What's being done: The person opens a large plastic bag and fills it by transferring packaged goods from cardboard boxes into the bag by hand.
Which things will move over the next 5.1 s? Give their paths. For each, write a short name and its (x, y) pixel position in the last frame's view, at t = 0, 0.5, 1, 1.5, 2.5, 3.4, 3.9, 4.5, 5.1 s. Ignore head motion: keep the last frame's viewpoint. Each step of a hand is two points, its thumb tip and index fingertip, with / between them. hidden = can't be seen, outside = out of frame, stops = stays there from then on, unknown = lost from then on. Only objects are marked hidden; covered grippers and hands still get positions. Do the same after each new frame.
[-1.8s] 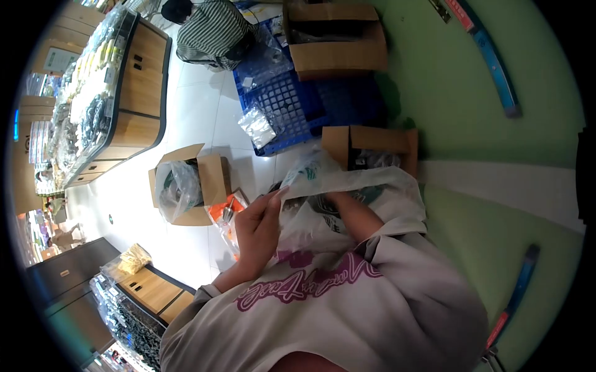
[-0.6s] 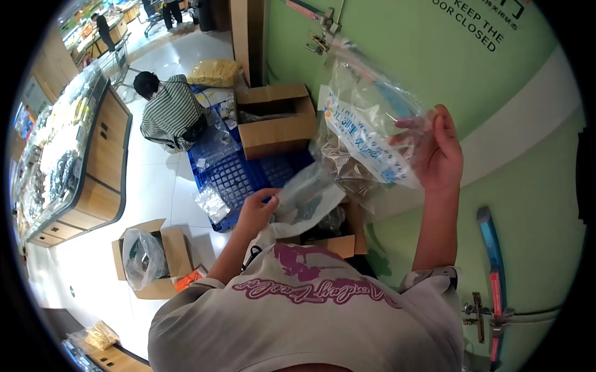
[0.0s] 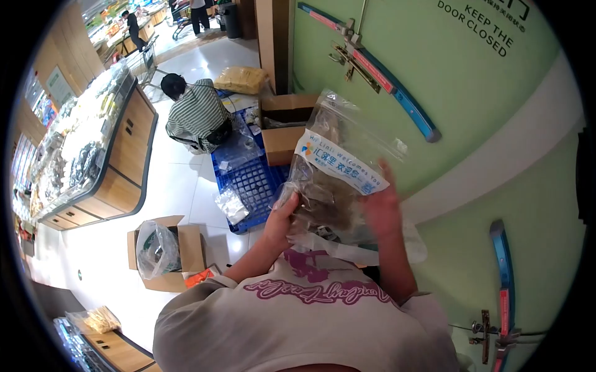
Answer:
large white plastic bag with green print: (349, 244) (335, 251) (326, 236) (328, 224) (304, 230) (267, 219) (276, 200) (288, 213) (285, 216)
clear labeled packet of dried goods: (340, 172) (365, 202) (377, 207) (393, 209) (281, 255) hidden hidden hidden hidden
open brown cardboard box: (322, 178) (322, 178) (322, 178) (322, 178) (322, 178) (338, 215) (331, 211) stops
left hand: (298, 193)/(307, 187) (329, 212)/(329, 213) (317, 216)/(311, 209) (304, 207)/(306, 212) (245, 218)/(253, 219) (243, 233)/(242, 233) (246, 218)/(245, 219) (266, 226)/(260, 229) (268, 210)/(265, 211)
right hand: (404, 181)/(390, 166) (375, 205)/(373, 195) (397, 215)/(400, 206) (410, 217)/(408, 207) (298, 259)/(296, 255) (325, 252)/(328, 251) (330, 255)/(332, 256) (329, 247)/(330, 250) (343, 247)/(344, 249)

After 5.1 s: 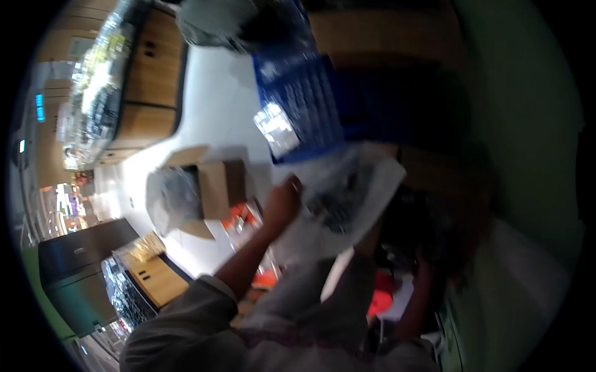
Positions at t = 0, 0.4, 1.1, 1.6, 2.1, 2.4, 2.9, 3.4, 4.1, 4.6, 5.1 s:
large white plastic bag with green print: (335, 200) (334, 204) (325, 203) (339, 204) (348, 204) (341, 202) (350, 204) (352, 206) (354, 207) (318, 207) (340, 186)
clear labeled packet of dried goods: (433, 237) (405, 257) (327, 206) (329, 196) (334, 193) (353, 190) (362, 194) (366, 194) (349, 190) (319, 188) (316, 176)
clear labeled packet of dried goods: hidden hidden hidden hidden hidden (437, 241) (437, 241) (433, 246) (445, 263) (362, 199) (313, 186)
left hand: (302, 184)/(298, 182) (301, 186)/(292, 184) (291, 195)/(286, 194) (296, 175)/(289, 174) (299, 170)/(293, 169) (286, 162)/(282, 165) (301, 164)/(297, 168) (309, 168)/(305, 171) (307, 172)/(303, 177) (289, 174)/(287, 175) (284, 165)/(282, 173)
right hand: (419, 251)/(420, 251) (410, 289)/(434, 261) (335, 183)/(345, 184) (322, 208)/(341, 197) (320, 215)/(328, 212) (411, 220)/(405, 228) (408, 262)/(413, 263) (421, 246)/(428, 248) (443, 282)/(443, 281) (388, 244)/(390, 240) (355, 237)/(356, 235)

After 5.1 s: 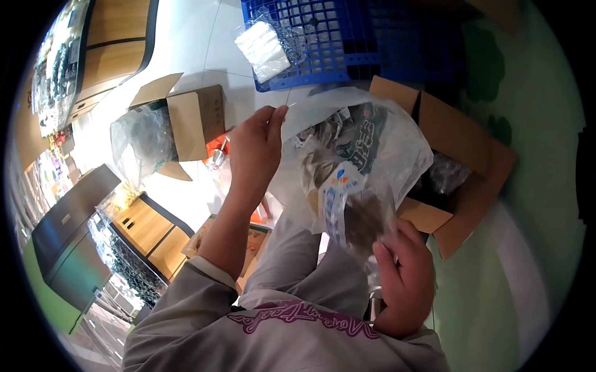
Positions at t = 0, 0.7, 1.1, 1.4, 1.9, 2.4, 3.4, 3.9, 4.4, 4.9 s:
large white plastic bag with green print: (359, 149) (360, 161) (372, 158) (362, 152) (363, 150) (373, 158) (357, 155) (311, 130) (291, 134) (313, 129)
clear labeled packet of dried goods: (349, 200) (313, 144) (318, 141) (324, 129) (387, 139) (399, 146) (359, 141) hidden hidden hidden
clear labeled packet of dried goods: hidden hidden hidden hidden hidden hidden hidden (411, 195) (412, 198) (414, 213)
left hand: (276, 110)/(272, 120) (289, 122)/(292, 128) (300, 124)/(303, 130) (298, 113)/(302, 120) (290, 102)/(291, 110) (310, 106)/(308, 111) (362, 144)/(364, 131) (332, 129)/(329, 125) (336, 126)/(339, 112) (341, 137)/(333, 115)
right hand: (382, 243)/(381, 237) (311, 122)/(314, 119) (309, 105)/(313, 95) (311, 110)/(312, 112) (381, 188)/(373, 189) (407, 207)/(410, 210) (404, 193)/(406, 185) (398, 209)/(409, 192) (412, 211)/(425, 195) (398, 242)/(422, 214)

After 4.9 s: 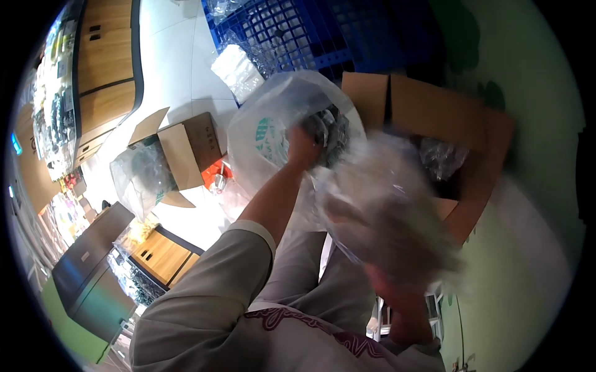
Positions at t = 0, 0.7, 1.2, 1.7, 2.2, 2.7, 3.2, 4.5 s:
large white plastic bag with green print: (289, 139) (339, 164) (296, 161) (318, 163) (345, 177) (349, 169) (356, 167) (344, 166)
clear labeled packet of dried goods: hidden hidden hidden (303, 150) (328, 159) (342, 158) (338, 155) hidden
clear labeled packet of dried goods: (386, 209) (357, 149) (329, 149) (332, 146) (357, 158) (366, 161) (365, 155) hidden
open brown cardboard box: (433, 149) (433, 149) (433, 149) (433, 149) (429, 162) (420, 170) (436, 161) (436, 161)
left hand: (319, 141)/(307, 122) (332, 146)/(301, 129) (309, 135)/(288, 119) (314, 146)/(309, 130) (305, 110)/(298, 105) (325, 71)/(296, 93) (325, 132)/(299, 90) (268, 203)/(271, 186)
right hand: (371, 245)/(398, 209) (347, 155)/(367, 149) (316, 155)/(338, 154) (330, 188)/(341, 174) (395, 187)/(401, 188) (377, 223)/(377, 235) (397, 134)/(394, 142) (332, 146)/(330, 153)

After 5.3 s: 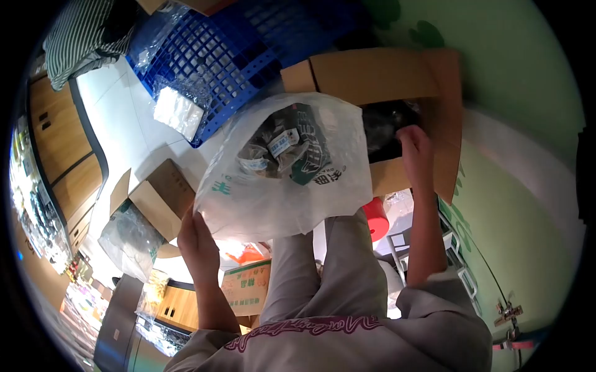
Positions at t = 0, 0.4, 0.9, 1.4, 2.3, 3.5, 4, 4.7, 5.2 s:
large white plastic bag with green print: (287, 167) (299, 166) (309, 168) (299, 166) (298, 161) (298, 157) (284, 165) (285, 169) (293, 158)
clear labeled packet of dried goods: (253, 161) (281, 162) (285, 167) (261, 169) (266, 159) (259, 162) hidden hidden hidden
clear labeled packet of dried goods: (285, 142) (309, 143) (316, 147) (293, 147) hidden hidden hidden hidden hidden
clear labeled packet of dried goods: (268, 127) (294, 118) (302, 120) (281, 117) hidden hidden hidden hidden hidden
clear labeled packet of dried goods: hidden (405, 113) (410, 124) (429, 228) (286, 131) (280, 130) (285, 134) (277, 138) hidden
clear labeled packet of dried goods: hidden hidden hidden hidden hidden (390, 149) (370, 191) (296, 185) (290, 177)
left hand: (198, 214)/(199, 202) (218, 204)/(201, 187) (254, 158)/(220, 128) (242, 102)/(235, 106) (229, 100)/(223, 102) (281, 224)/(234, 209) (265, 252)/(233, 228) (258, 242)/(233, 219) (263, 241)/(240, 215)
right hand: (398, 132)/(395, 134) (384, 115)/(400, 102) (406, 134)/(420, 121) (437, 243)/(457, 224) (391, 128)/(394, 126) (383, 150)/(385, 142) (353, 240)/(362, 202) (287, 207)/(297, 200) (286, 157)/(292, 158)

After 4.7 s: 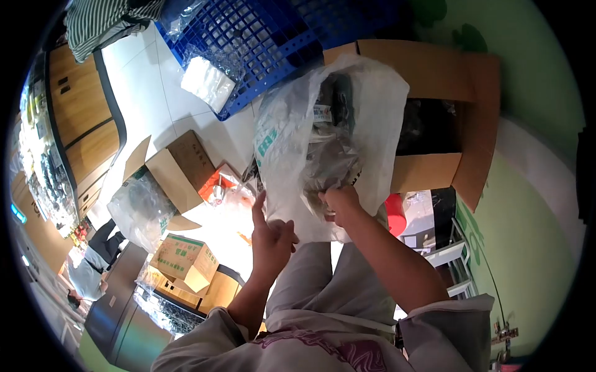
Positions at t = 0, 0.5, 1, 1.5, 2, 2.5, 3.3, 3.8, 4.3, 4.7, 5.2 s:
large white plastic bag with green print: (328, 147) (336, 137) (336, 134) (339, 132) (340, 132) (341, 135) (338, 139) (341, 140) (341, 140) (336, 140) (341, 142)
clear labeled packet of dried goods: (323, 113) hidden hidden hidden (345, 104) (341, 105) (349, 108) stops
clear labeled packet of dried goods: (331, 167) (321, 160) (322, 156) (324, 149) (326, 141) (328, 142) (338, 144) stops
crumpled clear plastic bag: (413, 130) (413, 130) (413, 130) (413, 130) (413, 130) (413, 130) (413, 130) (397, 125) (418, 161) (413, 164) (413, 164)
open brown cardboard box: (428, 123) (428, 123) (428, 123) (428, 123) (428, 123) (425, 124) (407, 126) (424, 122) stops
left hand: (288, 222)/(263, 194) (294, 222)/(271, 191) (281, 209)/(263, 183) (283, 210)/(266, 185) (272, 207)/(255, 181) (267, 198)/(250, 174) (287, 187)/(269, 163) (294, 195)/(279, 173) (298, 194)/(284, 170) stops
right hand: (318, 190)/(328, 183) (321, 139)/(325, 141) (328, 133)/(343, 127) (328, 125)/(340, 123) (396, 127)/(389, 139) (417, 191)/(420, 193) (395, 191)/(394, 192) (403, 123)/(410, 118) (415, 163)/(420, 154) (417, 149)/(418, 143) (422, 131)/(425, 128)

